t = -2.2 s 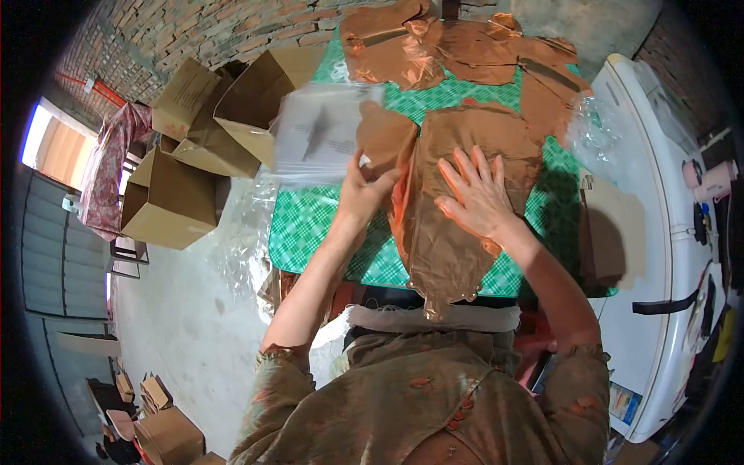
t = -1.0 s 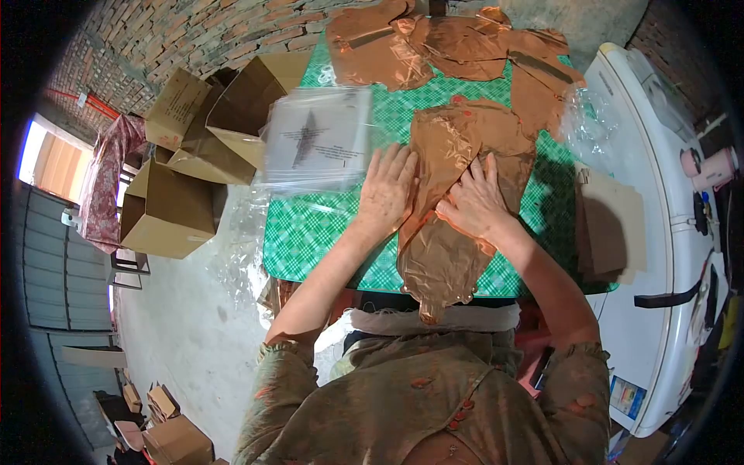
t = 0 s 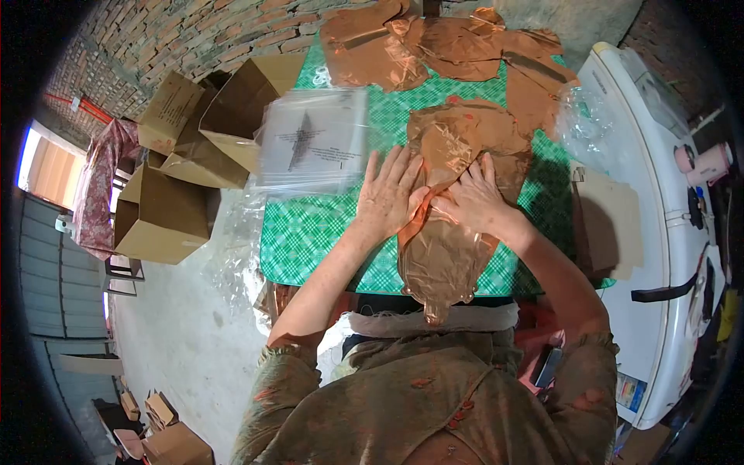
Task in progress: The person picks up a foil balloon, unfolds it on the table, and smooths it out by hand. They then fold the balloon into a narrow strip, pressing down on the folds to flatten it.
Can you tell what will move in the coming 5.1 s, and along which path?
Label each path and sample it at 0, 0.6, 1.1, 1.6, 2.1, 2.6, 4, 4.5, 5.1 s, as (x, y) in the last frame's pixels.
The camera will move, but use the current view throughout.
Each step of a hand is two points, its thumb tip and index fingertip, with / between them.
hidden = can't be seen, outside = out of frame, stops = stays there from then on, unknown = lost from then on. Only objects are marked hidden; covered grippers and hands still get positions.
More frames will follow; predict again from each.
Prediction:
left hand: (425, 189)/(418, 156) (424, 188)/(417, 156) (424, 190)/(418, 156) (424, 190)/(418, 156) (426, 178)/(413, 140) (429, 170)/(418, 131) (460, 171)/(448, 129) (463, 173)/(454, 131) (462, 174)/(455, 138)
right hand: (431, 201)/(438, 167) (474, 169)/(480, 151) (436, 168)/(430, 138) (446, 156)/(445, 127) (447, 155)/(446, 127) unknown

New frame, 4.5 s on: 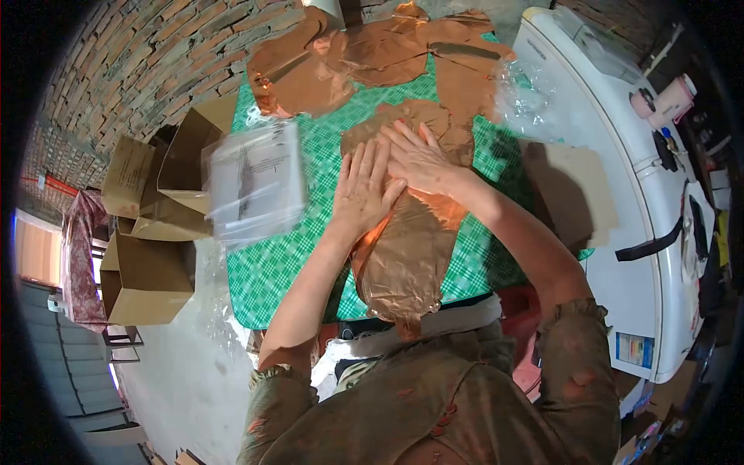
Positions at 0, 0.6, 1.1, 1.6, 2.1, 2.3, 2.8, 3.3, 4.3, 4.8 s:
copper foil balloon: (407, 202) (410, 202) (409, 204) (394, 210) (398, 215) (394, 216) stops
left hand: (403, 183)/(385, 142) (403, 184)/(388, 149) (404, 185)/(389, 150) (398, 190)/(382, 159) (402, 185)/(388, 159) (392, 185)/(384, 161) (392, 185)/(385, 157) (396, 186)/(388, 152) (387, 181)/(378, 169) (386, 181)/(377, 165)
right hand: (390, 167)/(380, 139) (443, 114)/(449, 99) (434, 106)/(448, 110) (381, 96)/(386, 102) (447, 174)/(433, 160) (426, 188)/(416, 166) (430, 184)/(421, 161) (413, 198)/(406, 169) (406, 204)/(403, 176) (408, 203)/(403, 181)

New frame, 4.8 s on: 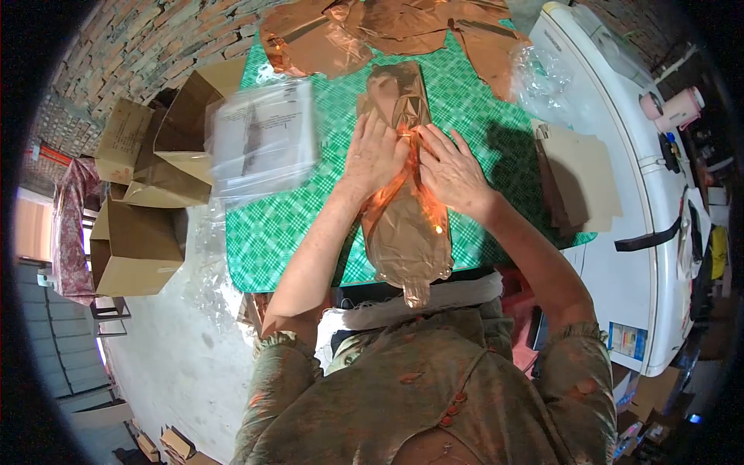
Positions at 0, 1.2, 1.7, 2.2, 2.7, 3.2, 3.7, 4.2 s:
left hand: (401, 144)/(392, 129) (412, 153)/(408, 121) (411, 154)/(408, 124) (411, 156)/(410, 123) stops
right hand: (423, 167)/(419, 146) (422, 167)/(421, 131) (448, 268)/(443, 228) (421, 166)/(419, 135) (412, 130)/(418, 109) (418, 126)/(422, 100) (420, 109)/(420, 86) (415, 89)/(414, 69)

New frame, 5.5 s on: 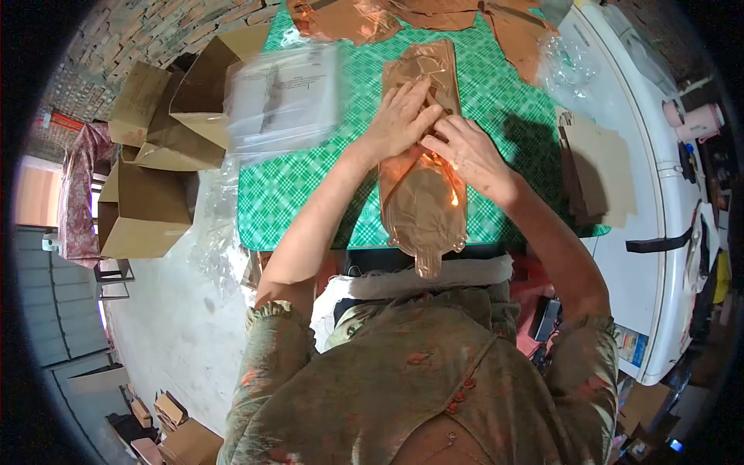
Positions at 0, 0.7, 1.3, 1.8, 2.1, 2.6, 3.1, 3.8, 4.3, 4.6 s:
copper foil balloon: (423, 148) (421, 150) (426, 149) (432, 155) (436, 157) stops
left hand: (431, 120)/(434, 97) (396, 176)/(402, 154) (399, 184)/(403, 157) (407, 203)/(414, 175) (418, 209)/(427, 175) (424, 211)/(429, 178) (422, 188)/(431, 159) (434, 172)/(449, 144) stops
right hand: (441, 151)/(425, 139) (436, 153)/(414, 135) (454, 149)/(451, 114) (440, 187)/(445, 147) (445, 196)/(457, 147) (446, 211)/(443, 167) (444, 231)/(436, 192) (446, 236)/(441, 197) (465, 222)/(474, 174) (479, 256)/(483, 207)

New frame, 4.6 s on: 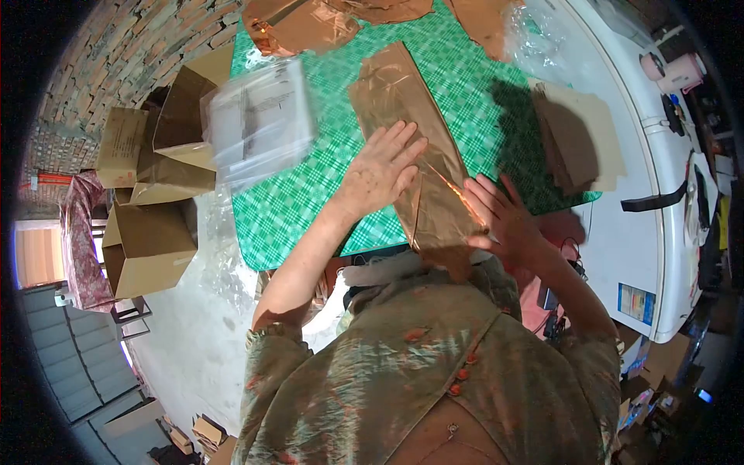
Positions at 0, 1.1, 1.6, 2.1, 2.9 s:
right hand: (470, 242)/(467, 195) (464, 215)/(460, 200) (454, 181)/(443, 163) (449, 179)/(432, 164) (440, 204)/(421, 188)

